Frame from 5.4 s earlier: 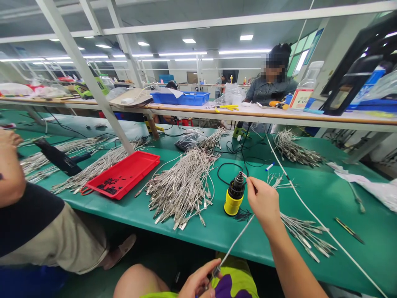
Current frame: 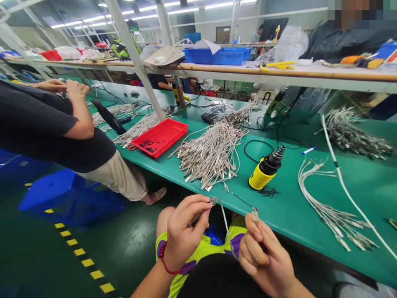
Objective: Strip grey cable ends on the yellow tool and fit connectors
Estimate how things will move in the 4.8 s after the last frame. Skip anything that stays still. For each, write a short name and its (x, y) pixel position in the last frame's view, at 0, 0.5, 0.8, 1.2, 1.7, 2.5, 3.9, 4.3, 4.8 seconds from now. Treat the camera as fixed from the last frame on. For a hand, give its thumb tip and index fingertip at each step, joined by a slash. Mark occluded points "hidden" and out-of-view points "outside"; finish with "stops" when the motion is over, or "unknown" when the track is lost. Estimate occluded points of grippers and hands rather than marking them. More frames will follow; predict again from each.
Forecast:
grey cable with metal plug: (230, 242) (222, 237) (220, 233) (228, 243) (224, 234) (232, 240) (230, 244) stops
left hand: (207, 213)/(213, 208) (172, 195)/(182, 184) (216, 222)/(226, 226) (236, 242)/(247, 252) (228, 232)/(232, 237) (234, 246)/(237, 246) (234, 250)/(232, 249) stops
right hand: (259, 220)/(259, 240) (256, 233)/(251, 248) (238, 249)/(230, 251) (238, 249)/(230, 255) (232, 241)/(224, 234) (242, 233)/(238, 236) (238, 244)/(240, 240) (237, 244)/(240, 242) (236, 245)/(235, 241)

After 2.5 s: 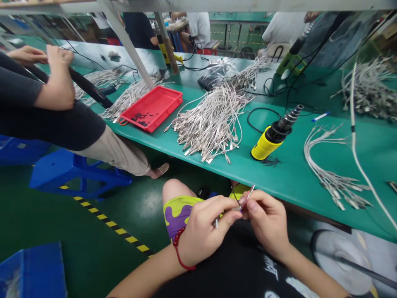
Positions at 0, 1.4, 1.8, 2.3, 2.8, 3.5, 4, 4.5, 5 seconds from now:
grey cable with metal plug: (236, 209) (234, 214) (233, 215) (233, 215) (234, 215) (235, 216) (234, 217) (231, 217) (234, 222)
left hand: (239, 215)/(242, 215) (238, 219)/(236, 218) (238, 221)/(235, 219) (237, 221)/(236, 219) (238, 222)/(236, 221) (239, 222)/(236, 224) (239, 223)/(236, 224) (237, 223)/(232, 225) (239, 230)/(237, 221)
right hand: (247, 202)/(242, 205) (242, 213)/(245, 209) (242, 214)/(246, 211) (241, 214)/(239, 210) (240, 217)/(240, 213) (241, 218)/(237, 215) (239, 219)/(235, 215) (237, 217)/(235, 215) (239, 229)/(240, 219)

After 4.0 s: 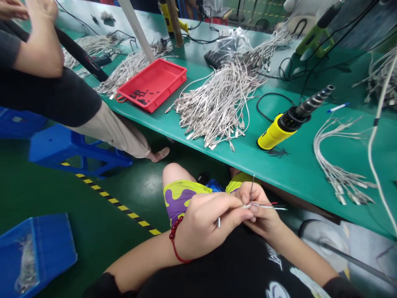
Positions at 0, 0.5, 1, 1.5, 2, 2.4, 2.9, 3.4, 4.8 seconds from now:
grey cable with metal plug: (243, 207) (240, 207) (244, 213) (219, 189) (219, 188) (246, 223) (244, 213) (244, 204) (308, 203)
left hand: (251, 214)/(247, 215) (249, 214)/(242, 215) (251, 222)/(248, 212) (255, 235)/(253, 221) (256, 238)/(255, 224) (256, 236)/(254, 223) (250, 221)/(249, 215) (247, 212)/(249, 207) (282, 197)/(280, 173)
right hand: (249, 210)/(243, 204) (247, 207)/(243, 204) (249, 220)/(251, 210) (251, 232)/(253, 221) (253, 232)/(256, 227) (255, 231)/(256, 226) (248, 219)/(252, 216) unknown

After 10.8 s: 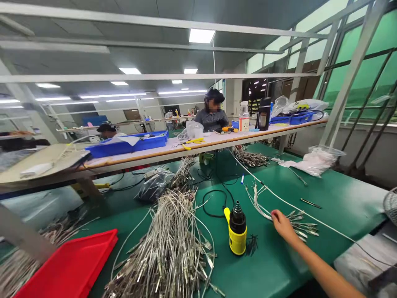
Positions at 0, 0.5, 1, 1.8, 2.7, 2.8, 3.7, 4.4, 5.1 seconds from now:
grey cable with metal plug: (265, 213) (365, 228) outside outside outside outside outside outside outside
thin black heat-shrink sleeve: hidden hidden hidden hidden (274, 279) outside outside outside outside
right hand: (268, 211)/(269, 214) (392, 257)/(363, 247) outside (266, 251)/(266, 249) (275, 281)/(273, 279) outside outside outside outside

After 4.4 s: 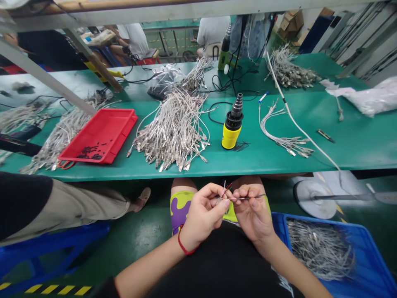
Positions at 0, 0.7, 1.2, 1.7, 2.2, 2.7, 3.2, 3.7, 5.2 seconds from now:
grey cable with metal plug: (223, 199) (217, 197) (214, 200) (215, 208) (215, 208) (216, 207) (217, 206) (218, 201) (222, 205)
thin black heat-shrink sleeve: (253, 197) (250, 200) (253, 199) (251, 210) (252, 213) (253, 212) (249, 206) (246, 204) (234, 207)
left hand: (230, 200)/(224, 199) (227, 196)/(219, 196) (228, 199)/(225, 197) (237, 214)/(237, 207) (239, 217)/(238, 209) (238, 214)/(237, 208) (236, 213)/(236, 205) (219, 201)/(224, 198) (220, 206)/(221, 199)
right hand: (250, 200)/(252, 196) (243, 203)/(246, 200) (247, 204)/(250, 201) (244, 217)/(251, 212) (242, 218)/(249, 213) (242, 216)/(248, 212) (240, 209)/(244, 206) (238, 206)/(241, 205) (224, 209)/(225, 192)

